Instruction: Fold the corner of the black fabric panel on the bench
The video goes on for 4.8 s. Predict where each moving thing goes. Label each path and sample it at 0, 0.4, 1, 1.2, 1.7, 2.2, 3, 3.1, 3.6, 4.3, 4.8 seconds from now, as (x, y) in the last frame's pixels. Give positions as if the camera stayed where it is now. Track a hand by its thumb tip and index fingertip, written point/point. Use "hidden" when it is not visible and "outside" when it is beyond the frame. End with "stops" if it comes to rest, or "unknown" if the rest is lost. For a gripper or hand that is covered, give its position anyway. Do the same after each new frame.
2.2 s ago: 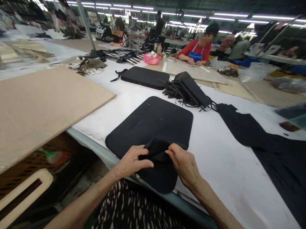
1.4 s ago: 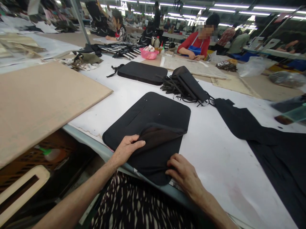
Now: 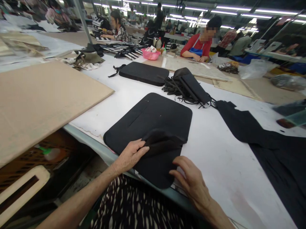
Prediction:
left hand: (149, 146)/(145, 155) (148, 146)/(142, 154) (154, 169)/(149, 158) (149, 161)/(150, 158) (148, 147)/(148, 154) (150, 150)/(143, 158) (149, 147)/(145, 155) (147, 144)/(145, 154) (148, 147)/(140, 156) (150, 151)/(145, 160) (148, 146)/(144, 155)
right hand: (172, 168)/(173, 162) (168, 167)/(169, 172) (168, 152)/(170, 158) (166, 149)/(169, 155) (168, 174)/(166, 172) (170, 159)/(169, 165) (174, 169)/(172, 164) (169, 174)/(167, 167) (169, 163)/(169, 169) (172, 150)/(173, 153) (167, 171)/(170, 175)

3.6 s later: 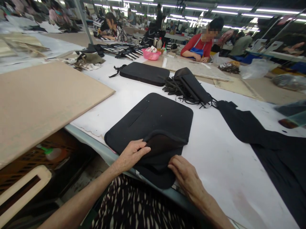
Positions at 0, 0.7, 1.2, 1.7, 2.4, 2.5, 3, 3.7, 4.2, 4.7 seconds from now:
left hand: (150, 147)/(141, 156) (152, 152)/(146, 160) (149, 146)/(145, 155) (150, 148)/(142, 156) (152, 157)/(150, 161) (152, 152)/(147, 159) (150, 148)/(145, 156) (151, 151)/(142, 158) (151, 151)/(142, 158) (153, 161)/(149, 159)
right hand: (170, 164)/(170, 170) (173, 150)/(174, 153) (169, 171)/(171, 175) (168, 163)/(169, 169) (169, 149)/(169, 154) (178, 150)/(176, 148) (168, 169)/(170, 171) (170, 161)/(172, 167) (168, 155)/(171, 162) (163, 149)/(169, 154)

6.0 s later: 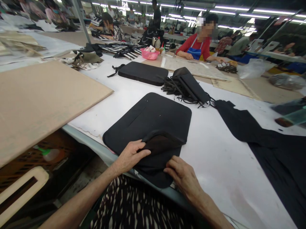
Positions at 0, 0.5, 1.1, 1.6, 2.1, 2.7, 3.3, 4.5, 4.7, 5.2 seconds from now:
left hand: (150, 150)/(145, 157) (151, 153)/(143, 159) (150, 151)/(143, 157) (150, 151)/(144, 157) (150, 151)/(143, 158) (150, 151)/(144, 158) (150, 151)/(143, 158) (148, 146)/(145, 156) (148, 146)/(144, 155) (153, 158)/(147, 159)
right hand: (166, 168)/(169, 173) (167, 154)/(168, 161) (165, 159)/(164, 162) (166, 173)/(166, 171) (167, 158)/(167, 164) (173, 165)/(163, 155) (169, 160)/(167, 162) (179, 166)/(167, 156) (176, 164)/(168, 161) (163, 142)/(164, 145)

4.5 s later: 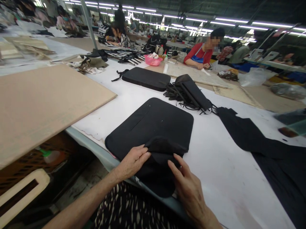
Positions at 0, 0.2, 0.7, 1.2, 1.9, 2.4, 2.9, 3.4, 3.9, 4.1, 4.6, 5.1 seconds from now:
left hand: (150, 152)/(147, 162) (150, 152)/(146, 162) (155, 165)/(149, 165) (152, 154)/(145, 162) (152, 155)/(145, 163) (153, 157)/(146, 164) (152, 161)/(151, 166) (151, 152)/(144, 162) (151, 154)/(142, 162) (152, 155)/(143, 162) (152, 155)/(145, 164) (155, 161)/(150, 164)
right hand: (181, 174)/(169, 163) (178, 172)/(170, 169) (165, 149)/(166, 152) (171, 178)/(168, 175) (167, 174)/(169, 178) (169, 164)/(168, 170) (169, 153)/(171, 158) (167, 178)/(169, 181) (169, 172)/(169, 179) (169, 170)/(169, 176) (166, 159)/(169, 166) (165, 156)/(168, 162)

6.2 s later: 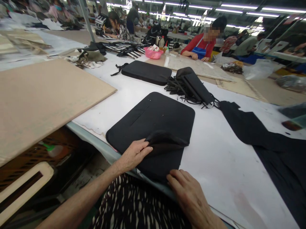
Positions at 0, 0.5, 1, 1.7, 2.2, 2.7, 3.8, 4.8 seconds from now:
left hand: (152, 147)/(146, 156) (152, 147)/(146, 156) (152, 150)/(144, 157) (154, 156)/(146, 160) (154, 152)/(145, 159) (153, 150)/(144, 158) (152, 148)/(145, 158) (154, 153)/(147, 159)
right hand: (172, 182)/(165, 179) (170, 175)/(171, 179) (168, 166)/(172, 175) (165, 151)/(167, 159) (164, 150)/(166, 156) (167, 157)/(166, 147) (170, 148)/(167, 151) unknown

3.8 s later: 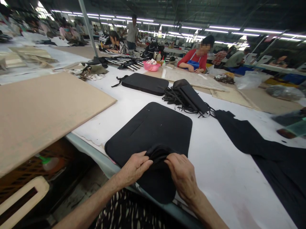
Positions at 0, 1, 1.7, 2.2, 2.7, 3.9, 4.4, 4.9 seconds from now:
left hand: (151, 160)/(144, 170) (154, 165)/(146, 172) (154, 165)/(146, 171) (153, 165)/(147, 171) (153, 165)/(147, 171) (153, 165)/(146, 171) (153, 165)/(145, 172) (154, 168)/(149, 171)

